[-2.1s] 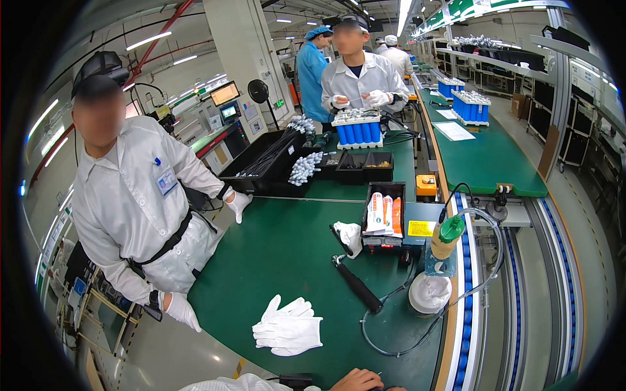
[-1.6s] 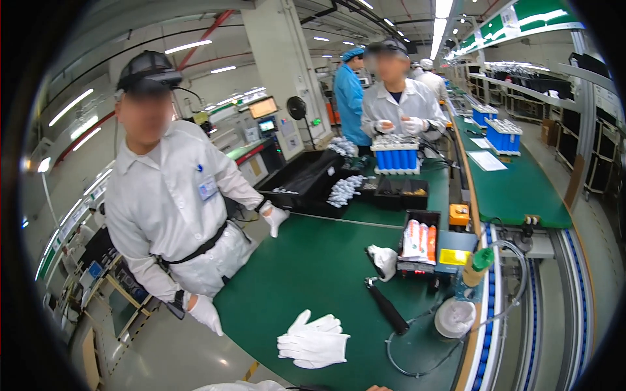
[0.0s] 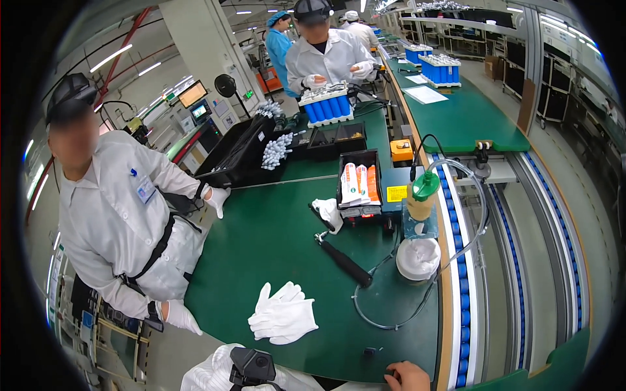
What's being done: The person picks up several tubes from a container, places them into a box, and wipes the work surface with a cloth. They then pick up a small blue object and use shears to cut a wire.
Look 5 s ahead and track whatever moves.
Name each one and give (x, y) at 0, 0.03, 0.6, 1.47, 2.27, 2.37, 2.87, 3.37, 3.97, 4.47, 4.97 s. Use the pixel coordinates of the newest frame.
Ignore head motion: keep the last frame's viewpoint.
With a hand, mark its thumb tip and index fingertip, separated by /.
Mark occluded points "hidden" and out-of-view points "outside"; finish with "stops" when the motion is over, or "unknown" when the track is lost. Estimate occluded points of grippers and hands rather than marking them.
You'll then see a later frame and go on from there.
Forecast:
left hand: outside outside outside outside (371, 181)/(357, 173) (369, 181)/(358, 169) (365, 175)/(361, 158) (369, 194)/(363, 161) (371, 193)/(364, 162) (366, 190)/(361, 161) (374, 194)/(362, 191)

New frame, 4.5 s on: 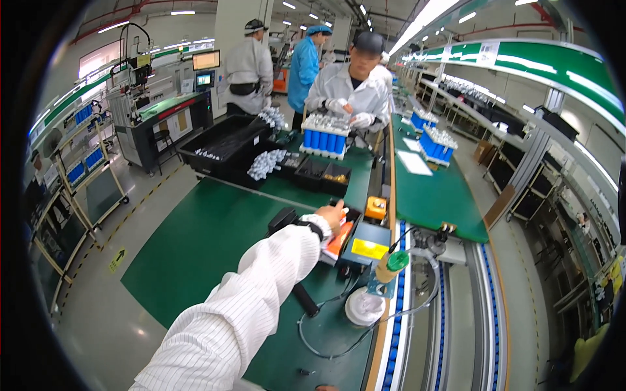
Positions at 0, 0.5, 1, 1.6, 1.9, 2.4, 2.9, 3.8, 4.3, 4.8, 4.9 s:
bunch of three orange and white tubes: (338, 231) (345, 227) (346, 225) (314, 193) (246, 221) (230, 261) (229, 284) (232, 289) stops
crumpled white work glove: hidden hidden hidden (325, 235) (325, 235) (325, 235) (341, 214) (357, 230) (356, 252) stops
small black plastic bin: (339, 231) (339, 231) (339, 231) (339, 231) (339, 231) (323, 233) (334, 239) stops
left hand: (335, 233)/(339, 205) (342, 238)/(331, 231) (341, 238)/(335, 233) (317, 186)/(325, 187) (250, 223)/(265, 219) (245, 282)/(265, 277) (235, 303)/(253, 296) stops
right hand: outside/(321, 389) outside/(318, 390) outside/(319, 390) outside/(323, 390) outside/(330, 387) (321, 263)/(328, 257) (353, 219)/(354, 210) (336, 244)/(342, 244) (331, 250)/(331, 249) (329, 254)/(330, 252) (331, 256)/(334, 253)

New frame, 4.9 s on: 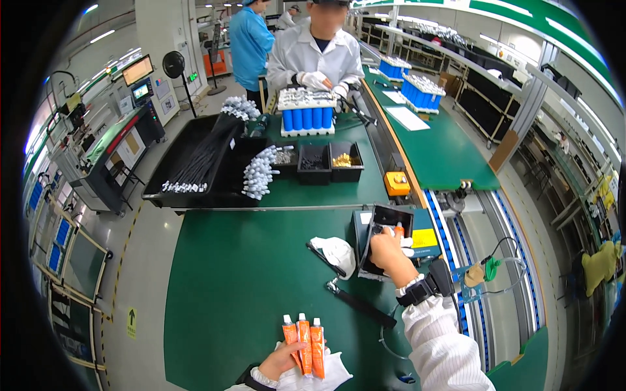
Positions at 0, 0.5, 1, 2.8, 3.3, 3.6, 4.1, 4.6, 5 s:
bunch of three orange and white tubes: (304, 346) (307, 346) (307, 347) (304, 344) (345, 267) (367, 242) (385, 243) (398, 238) (396, 232)
crumpled white work glove: (404, 244) (393, 236) stops
left hand: (305, 344)/(314, 332) (308, 343)/(318, 335) (309, 346)/(319, 337) (304, 339)/(315, 328) (346, 264)/(351, 255) (377, 235)/(370, 231) (381, 255)/(369, 219) (373, 276)/(387, 248) (375, 265)/(399, 240)
right hand: (375, 253)/(375, 249) (373, 167)/(377, 167) (388, 155)/(377, 154) (408, 387)/(400, 375) (458, 373)/(452, 365) (473, 371)/(468, 364) (463, 363)/(460, 357) (453, 367)/(451, 360) (451, 370)/(450, 362)

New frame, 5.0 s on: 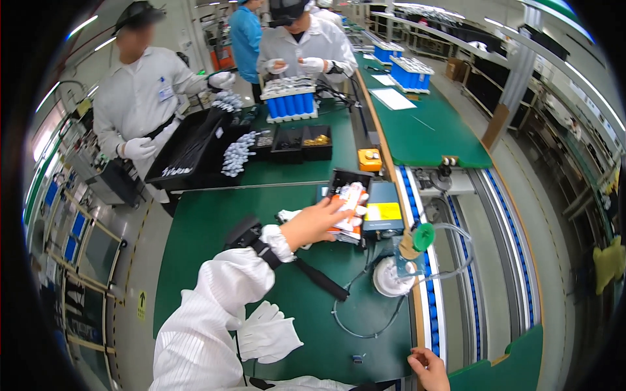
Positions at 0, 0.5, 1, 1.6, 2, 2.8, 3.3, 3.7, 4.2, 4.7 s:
left hand: (331, 237)/(353, 213) (328, 282)/(330, 261) (299, 311)/(298, 305) (296, 312)/(296, 306) (278, 305)/(277, 301) (238, 307)/(237, 305) (221, 313)/(214, 308) (184, 344)/(182, 353) (191, 326)/(195, 336) unknown
right hand: (411, 361)/(413, 352) (409, 356)/(413, 346) (405, 357)/(410, 345) (407, 356)/(412, 344) (412, 351)/(415, 343) (419, 330)/(416, 326) (387, 333)/(385, 331) (379, 329)/(382, 329) (376, 329)/(379, 328) (376, 324)/(380, 323)

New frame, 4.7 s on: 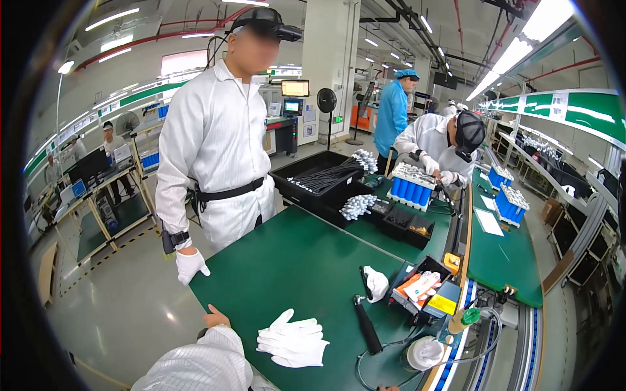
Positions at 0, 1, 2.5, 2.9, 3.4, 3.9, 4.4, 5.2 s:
right hand: (382, 389)/outside outside outside stops

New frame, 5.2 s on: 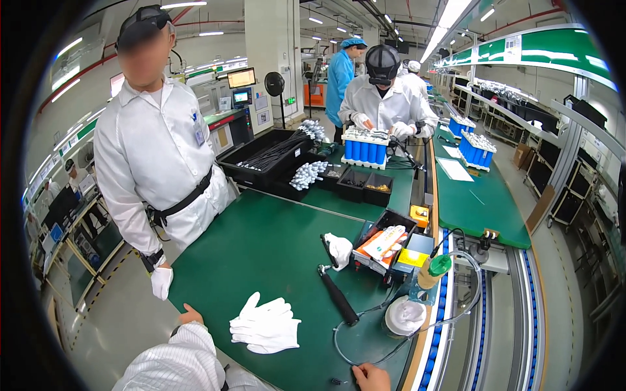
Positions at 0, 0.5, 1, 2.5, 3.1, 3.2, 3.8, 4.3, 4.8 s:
left hand: (186, 302)/(186, 316) (185, 302)/(185, 315) (185, 302)/(183, 315) (187, 304)/(185, 318) (186, 305)/(181, 316) (185, 304)/(180, 316) (185, 304)/(180, 315) (187, 302)/(181, 315) (200, 285)/(198, 283)
right hand: (356, 368)/(359, 370) (355, 367)/(358, 370) (355, 368)/(359, 370) (360, 369)/(364, 370) (359, 369)/(362, 369) (361, 368)/(364, 369) (360, 368)/(363, 369) (362, 366)/(365, 368) (376, 362)/(371, 359)

